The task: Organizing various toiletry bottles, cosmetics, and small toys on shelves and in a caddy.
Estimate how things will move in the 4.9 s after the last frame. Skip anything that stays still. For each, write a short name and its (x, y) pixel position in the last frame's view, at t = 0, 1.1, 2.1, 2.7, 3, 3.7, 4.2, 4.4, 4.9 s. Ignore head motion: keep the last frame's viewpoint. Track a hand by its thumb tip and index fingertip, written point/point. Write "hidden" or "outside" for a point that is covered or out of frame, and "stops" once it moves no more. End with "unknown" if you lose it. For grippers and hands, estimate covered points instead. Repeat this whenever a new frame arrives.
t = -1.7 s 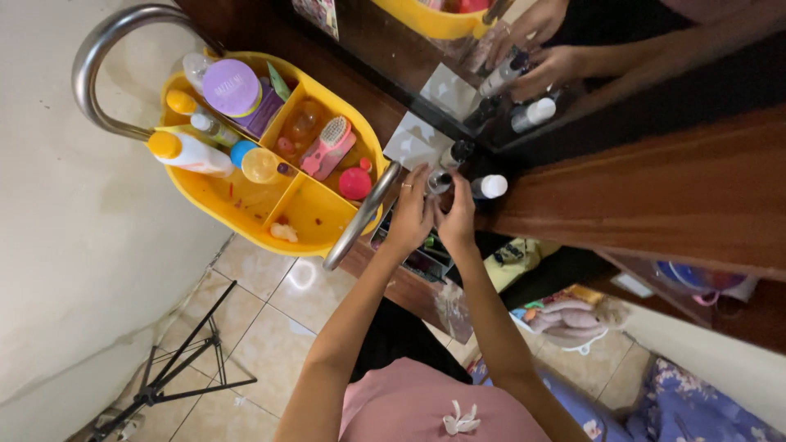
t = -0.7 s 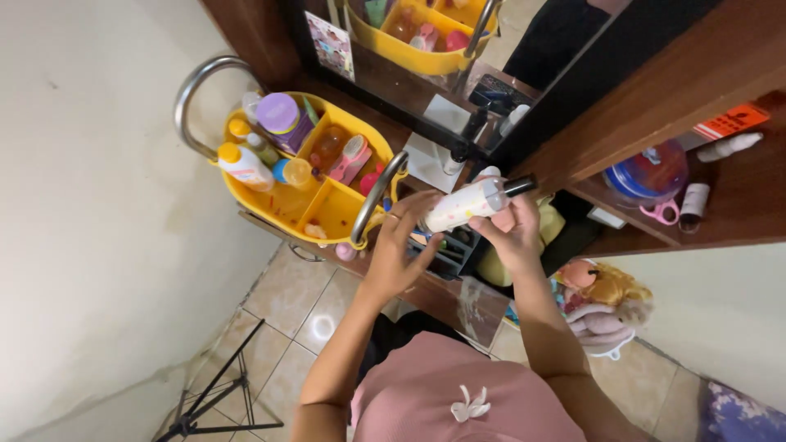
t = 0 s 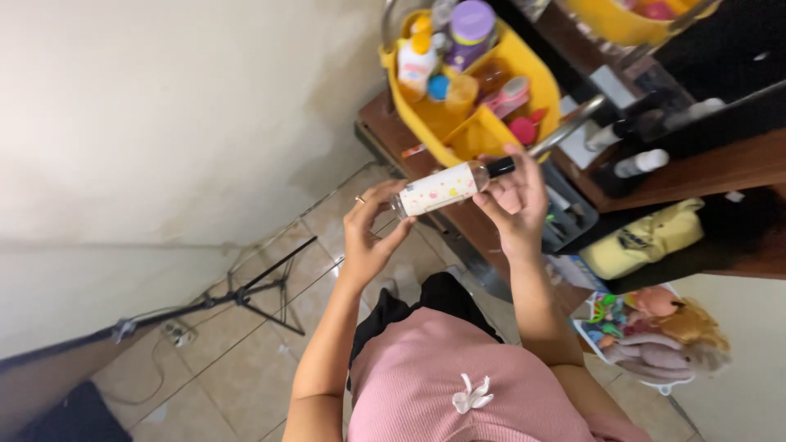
clear spray bottle with black cap and dotted white label: (448, 187) (493, 83) (457, 87) (452, 92) (449, 92) (441, 90) (435, 88) stops
left hand: (414, 218)/(402, 187) (476, 100)/(472, 63) (441, 83)/(437, 62) (447, 90)/(444, 71) (445, 93)/(442, 76) (529, 58)/(536, 19) (685, 180)/(708, 158) (647, 200)/(667, 180) (555, 219)/(561, 192)
right hand: (478, 195)/(502, 149) (514, 68)/(507, 34) (464, 73)/(454, 53) (461, 78)/(450, 56) (467, 79)/(460, 52) (640, 46)/(646, 31) (705, 187)/(710, 182) (672, 201)/(675, 194) (566, 209)/(578, 198)

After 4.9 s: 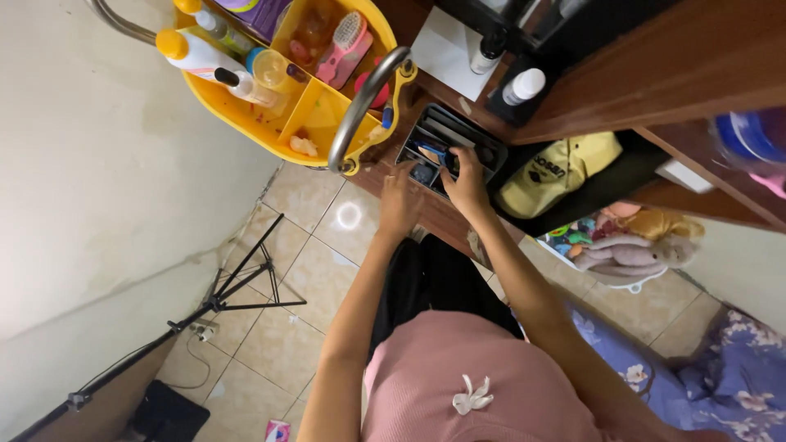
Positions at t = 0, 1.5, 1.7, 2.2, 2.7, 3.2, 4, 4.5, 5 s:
blue cosmetic tube with peach label: (430, 153) (447, 192) (399, 220) (319, 271) (283, 264) (132, 146) (193, 96) (216, 104) (219, 112)
left hand: (421, 192)/(417, 160) (383, 231)/(376, 195) (348, 251)/(332, 211) (287, 285)/(278, 263) (260, 281)/(243, 259) (95, 180)/(70, 153) (166, 128)/(160, 90) (196, 137)/(198, 105) (210, 146)/(205, 112)
right hand: (440, 166)/(449, 149) (484, 181)/(492, 166) (440, 206)/(447, 188) (362, 243)/(362, 225) (323, 237)/(322, 220) (169, 132)/(169, 108) (203, 107)/(188, 80) (224, 116)/(214, 95) (226, 123)/(218, 98)

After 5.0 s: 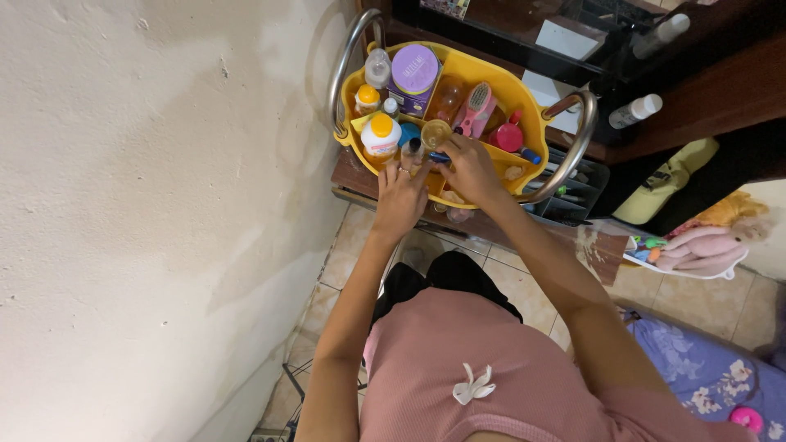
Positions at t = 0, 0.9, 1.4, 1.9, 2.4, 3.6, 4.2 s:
small white and orange tube: (402, 183) (402, 183) (402, 183) (399, 180) (383, 219) (439, 199) (464, 83)
left hand: (425, 189)/(429, 160) (406, 239)/(405, 219) (400, 221)/(397, 203) (396, 201)/(388, 192) (374, 248)/(369, 239) (445, 252)/(435, 238) (454, 157)/(439, 139)
right hand: (437, 168)/(438, 147) (452, 217)/(455, 214) (422, 224)/(423, 222) (422, 220)/(423, 217) (417, 245)/(417, 239) (472, 215)/(464, 199) (483, 81)/(472, 70)

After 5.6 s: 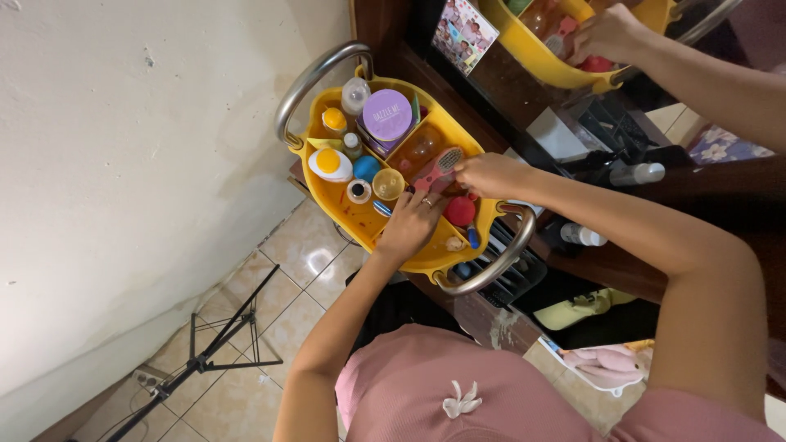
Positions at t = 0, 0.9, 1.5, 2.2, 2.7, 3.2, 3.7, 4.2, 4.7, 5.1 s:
slim pink lip gloss tube: hidden hidden hidden hidden hidden hidden hidden (578, 339) (528, 386) (409, 401)
left hand: (433, 216)/(443, 200) (419, 242)/(428, 223) (351, 323)/(351, 303) (447, 371)/(463, 358) (499, 306)/(508, 289) (510, 281)/(512, 269) (518, 284)/(520, 276) (564, 352)/(572, 340) (492, 396)/(492, 381) (373, 408)/(363, 396)
right hand: (473, 195)/(466, 186) (466, 190)/(458, 177) (441, 287)/(440, 260) (558, 348)/(561, 344) (525, 301)/(529, 291) (522, 285)/(524, 273) (527, 289)/(532, 282) (588, 342)/(599, 336) (570, 390)/(579, 375) (453, 403)/(450, 385)

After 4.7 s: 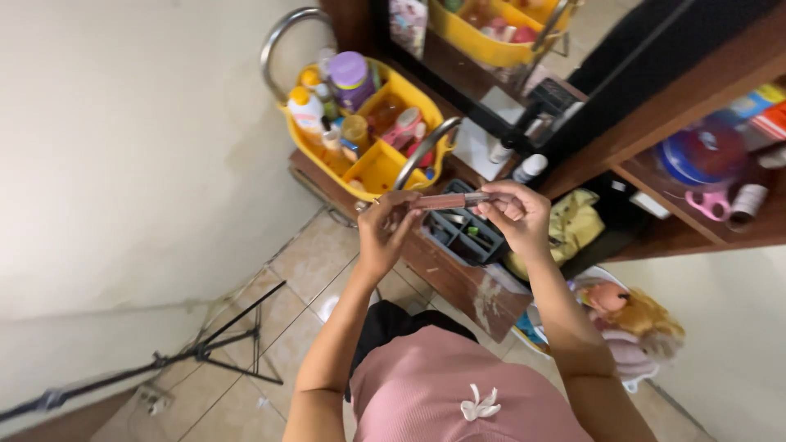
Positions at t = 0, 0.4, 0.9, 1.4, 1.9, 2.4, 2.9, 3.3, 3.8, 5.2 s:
slim pink lip gloss tube: (447, 201) (345, 209) (287, 170) (305, 122) (327, 147) (332, 156) (330, 161) (327, 157) hidden hidden
white bottle with white cap and black print: (529, 169) (529, 169) (529, 169) (529, 169) (529, 169) (529, 169) (529, 169) (529, 169) (529, 169) (524, 187)
left hand: (417, 211)/(414, 196) (320, 228)/(310, 216) (266, 189)/(256, 175) (271, 135)/(265, 120) (305, 159)/(307, 144) (304, 160)/(307, 145) (300, 164)/(302, 151) (297, 163)/(299, 146) (347, 168)/(346, 143) (527, 184)/(533, 162)
right hand: (484, 203)/(486, 187) (377, 199)/(372, 182) (310, 159)/(305, 141) (320, 120)/(320, 105) (325, 155)/(329, 143) (329, 162)/(330, 150) (327, 167)/(328, 154) (326, 167)/(332, 152) (391, 171)/(389, 160) (529, 176)/(549, 154)

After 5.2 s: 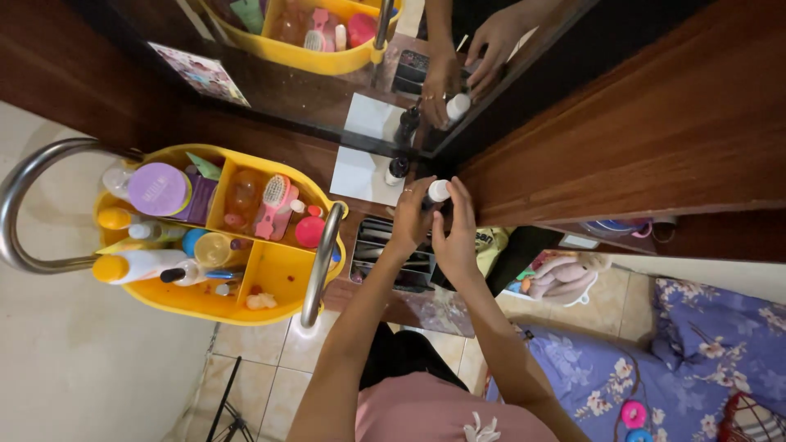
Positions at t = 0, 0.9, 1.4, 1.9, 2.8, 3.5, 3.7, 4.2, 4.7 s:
white bottle with white cap and black print: (436, 194) (496, 344) outside outside (666, 209) (649, 177) (651, 180) (672, 174) (672, 174)
left hand: (438, 202)/(433, 177) (495, 374)/(484, 360) outside outside (608, 256)/(629, 227) (590, 248)/(613, 226) (584, 247)/(606, 225) (573, 260)/(601, 242) (580, 289)/(601, 268)
right hand: (437, 213)/(447, 181) (517, 358)/(528, 320) outside/(538, 434) outside/(634, 433) (645, 222)/(731, 170) (616, 189)/(699, 131) (611, 196)/(711, 127) (628, 186)/(749, 125) (654, 257)/(768, 231)

